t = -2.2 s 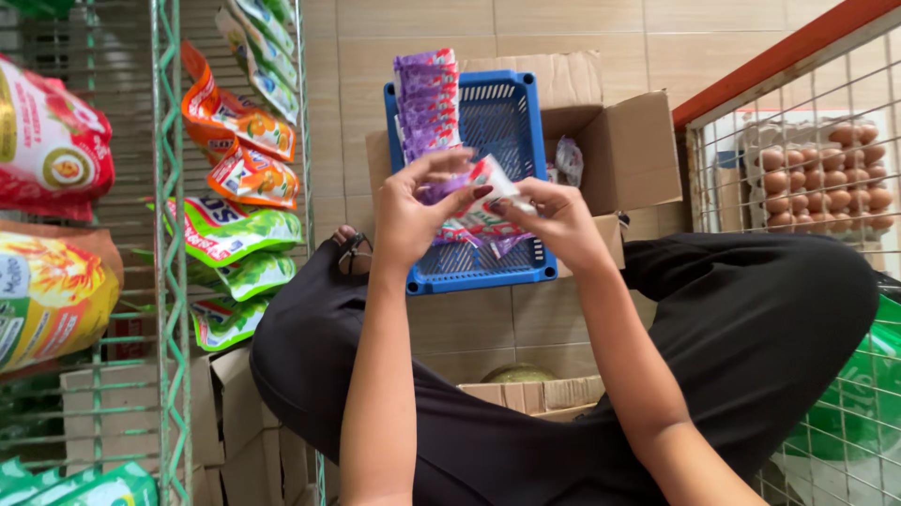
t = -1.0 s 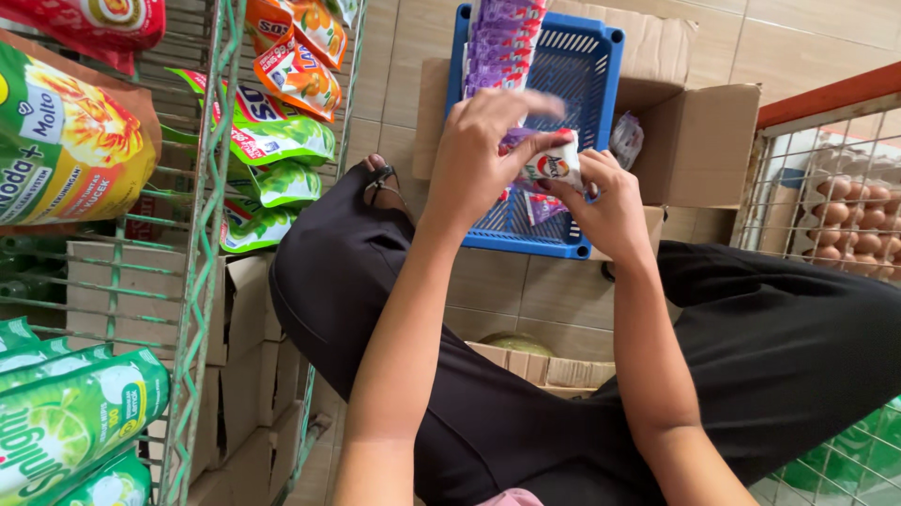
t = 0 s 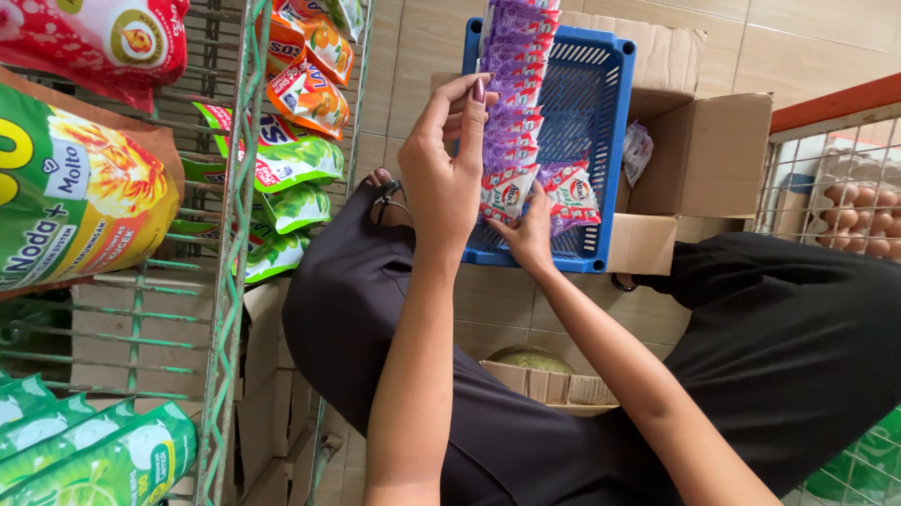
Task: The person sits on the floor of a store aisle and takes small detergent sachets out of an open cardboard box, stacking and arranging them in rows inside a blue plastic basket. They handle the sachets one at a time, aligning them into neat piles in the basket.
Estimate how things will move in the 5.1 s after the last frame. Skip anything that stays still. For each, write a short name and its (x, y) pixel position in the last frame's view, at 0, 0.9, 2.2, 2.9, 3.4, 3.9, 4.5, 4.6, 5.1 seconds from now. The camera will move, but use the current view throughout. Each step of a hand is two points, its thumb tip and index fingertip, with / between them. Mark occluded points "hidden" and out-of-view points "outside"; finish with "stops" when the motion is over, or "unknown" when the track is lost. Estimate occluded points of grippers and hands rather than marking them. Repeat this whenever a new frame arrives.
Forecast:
purple and white detergent sachet: (507, 194) (516, 223) stops
purple and white detergent sachet: (569, 194) (623, 227) (778, 171) (817, 197) (788, 260) (743, 308) (723, 309) (728, 315) (803, 306)
left hand: (481, 97)/(480, 78) (631, 140)/(637, 122) (698, 143)/(681, 136) (734, 158)/(712, 144) (679, 227)/(689, 209) (643, 230)/(644, 214) (624, 222)/(625, 205) (625, 221)/(623, 204) (642, 238)/(631, 221)
right hand: (486, 215)/(536, 165) (612, 273)/(611, 215) (753, 226)/(757, 204) (740, 229)/(739, 196) (694, 257)/(705, 227) (674, 259)/(681, 241) (615, 262)/(620, 235) (618, 267)/(625, 236) (671, 242)/(673, 212)

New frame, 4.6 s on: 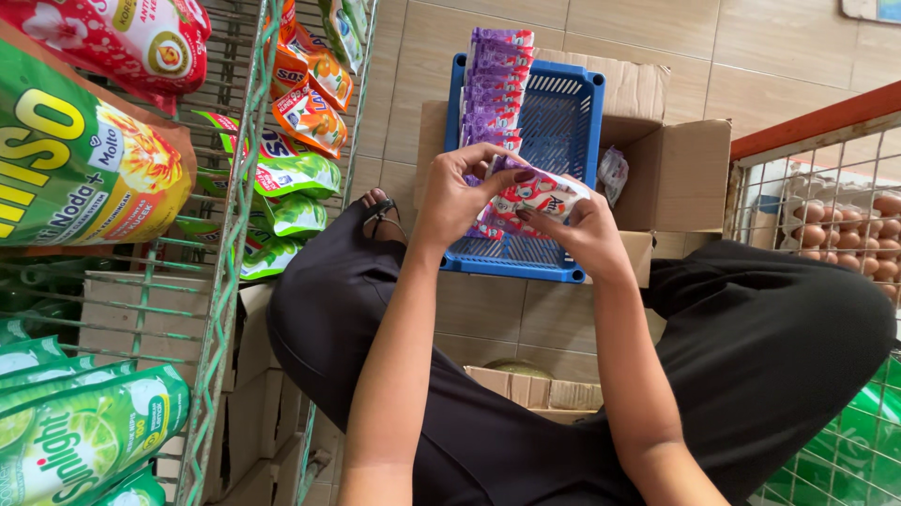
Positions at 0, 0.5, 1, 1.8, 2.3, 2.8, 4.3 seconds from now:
purple and white detergent sachet: (535, 197) (576, 166) (539, 174) (469, 171) (539, 156) (761, 48) (761, 48)
left hand: (522, 174)/(522, 161) (533, 185)/(527, 174) (521, 180)/(513, 165) (428, 120)/(423, 101) (487, 104)/(484, 89) (622, 84)/(618, 67) (672, 102)/(672, 98)
right hand: (527, 217)/(532, 193) (567, 195)/(568, 172) (547, 204)/(548, 182) (473, 206)/(494, 194) (505, 204)/(520, 170) (658, 120)/(655, 111) (744, 100)/(721, 91)

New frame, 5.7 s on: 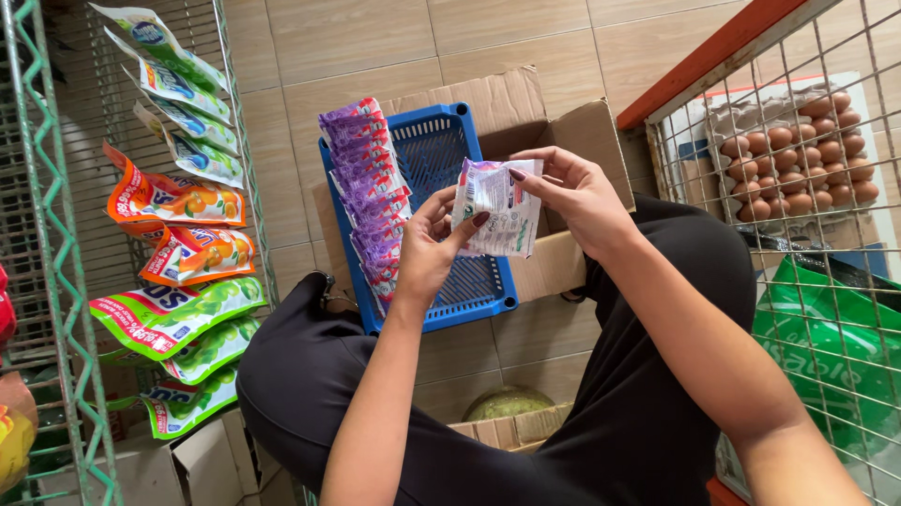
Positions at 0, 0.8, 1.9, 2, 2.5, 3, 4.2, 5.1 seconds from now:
purple and white detergent sachet: (498, 208) (499, 214) (501, 198) (502, 198) (462, 169) (513, 139) (474, 195) (467, 226)
left hand: (484, 218)/(475, 187) (487, 224)/(476, 190) (479, 224)/(460, 190) (480, 226)/(470, 198) (457, 209)/(449, 203) (475, 202)/(453, 171) (463, 208)/(460, 205) (432, 249)/(430, 228)
right hand: (524, 178)/(514, 160) (520, 188)/(513, 182) (519, 185)/(514, 179) (525, 176)/(519, 169) (500, 198)/(494, 177) (542, 149)/(525, 145) (494, 214)/(485, 197) (483, 234)/(474, 223)

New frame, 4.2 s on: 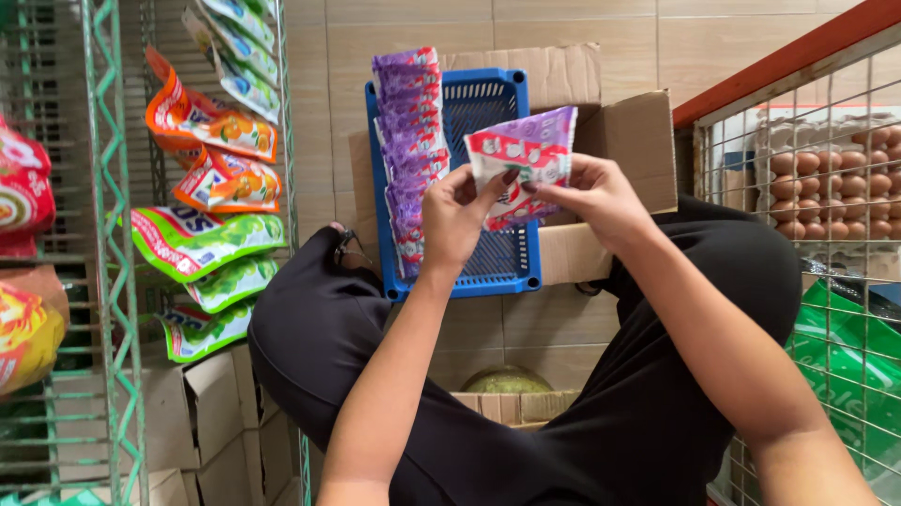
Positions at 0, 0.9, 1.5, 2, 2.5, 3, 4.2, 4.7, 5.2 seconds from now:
purple and white detergent sachet: (521, 166) (509, 196) (490, 185) (508, 183) (478, 248) (426, 263) (413, 261) (401, 249) (401, 249)
left hand: (508, 177)/(504, 174) (469, 214)/(468, 193) (472, 220)/(465, 188) (395, 179)/(383, 161) (372, 172)/(374, 155) (366, 178)/(370, 161) (367, 186)/(375, 170) stops
right hand: (538, 188)/(531, 170) (521, 207)/(513, 195) (512, 228)/(502, 208) (530, 195)/(534, 177) (493, 248)/(486, 232) (413, 267)/(409, 260) (389, 272)/(429, 203) (390, 276)/(421, 211) (388, 280)/(427, 206)

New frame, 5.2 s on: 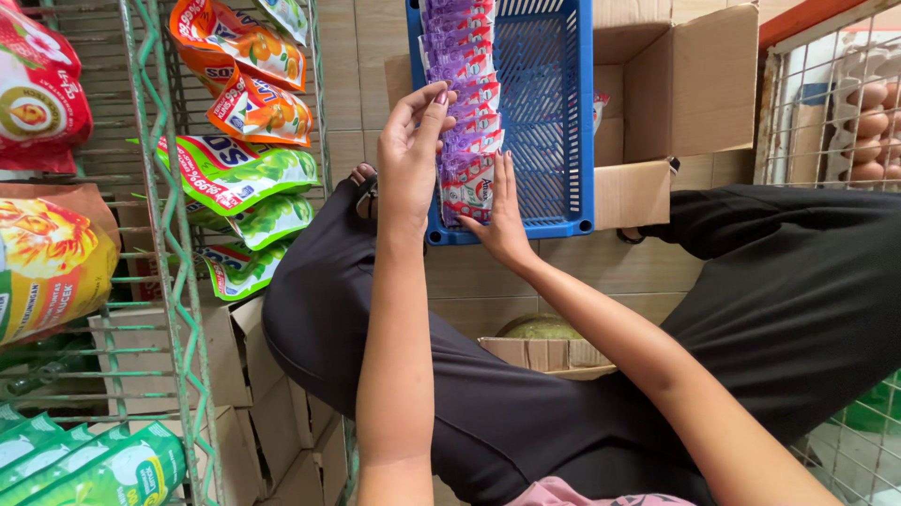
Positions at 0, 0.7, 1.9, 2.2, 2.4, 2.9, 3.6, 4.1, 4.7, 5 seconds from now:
purple and white detergent sachet: hidden hidden hidden (579, 131) (569, 132) (590, 119) (618, 76) (612, 27) (633, 40) (634, 34)
purple and white detergent sachet: hidden hidden hidden hidden hidden hidden (649, 156) (582, 101) (613, 123) (596, 118)
blue plastic basket: (504, 115) (504, 115) (485, 100) stops
left hand: (439, 101)/(445, 87) (438, 99)/(444, 84) (527, 87)/(524, 79) (552, 91)/(548, 63) (543, 97)/(539, 75) (541, 95)/(538, 77) (527, 70)/(544, 79) (561, 66)/(558, 55) (606, 99)/(576, 63) (586, 96)/(556, 70)
right hand: (446, 210)/(496, 125) (442, 213)/(479, 119) (566, 113)/(584, 82) (597, 104)/(609, 87) (551, 127)/(565, 104) (572, 109)/(583, 103) (682, 83)/(665, 50) (664, 48)/(650, 11) (676, 50)/(678, 23) (675, 50)/(679, 23)

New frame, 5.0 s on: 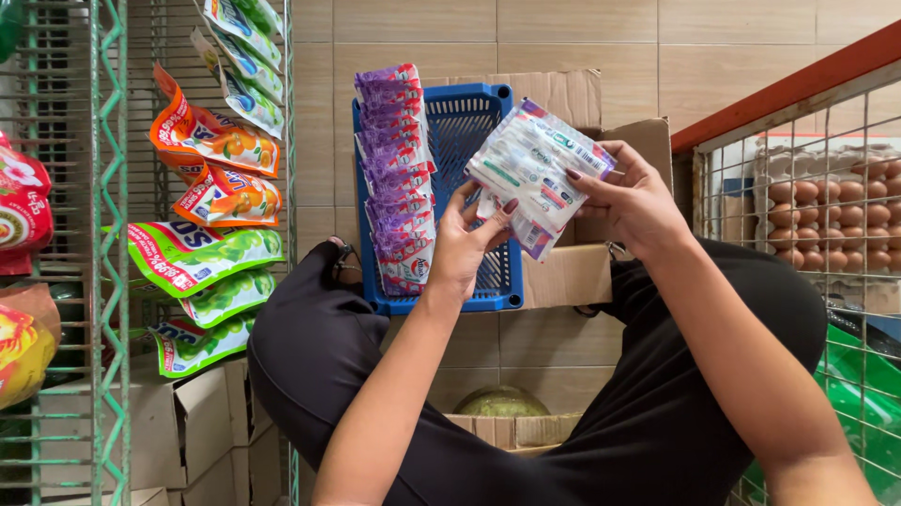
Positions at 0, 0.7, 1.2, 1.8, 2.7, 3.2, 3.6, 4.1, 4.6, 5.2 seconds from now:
purple and white detergent sachet: (542, 163) (564, 145) (541, 152) (515, 179) (532, 168) (521, 179) (530, 205) (535, 157) (484, 140) (448, 98)
purple and white detergent sachet: (524, 225) (507, 207) (506, 195) (463, 175) (469, 151) (466, 160) (510, 176) (415, 147) (363, 136) (344, 127)
left hand: (510, 208)/(489, 181) (496, 199)/(489, 181) (478, 193)/(482, 183) (459, 180)/(468, 174) (480, 186)/(453, 146) (473, 185)/(454, 157) (506, 201)/(501, 162) (406, 152)/(392, 134) (341, 145)/(327, 130) (328, 139)/(319, 127)
right hand: (581, 175)/(585, 152) (600, 166)/(611, 141) (582, 184)/(577, 168) (542, 236)/(516, 222) (562, 196)/(554, 180) (549, 203)/(546, 184) (528, 206)/(542, 179) (557, 162)/(557, 145) (489, 127)/(491, 111) (448, 79)/(443, 70)

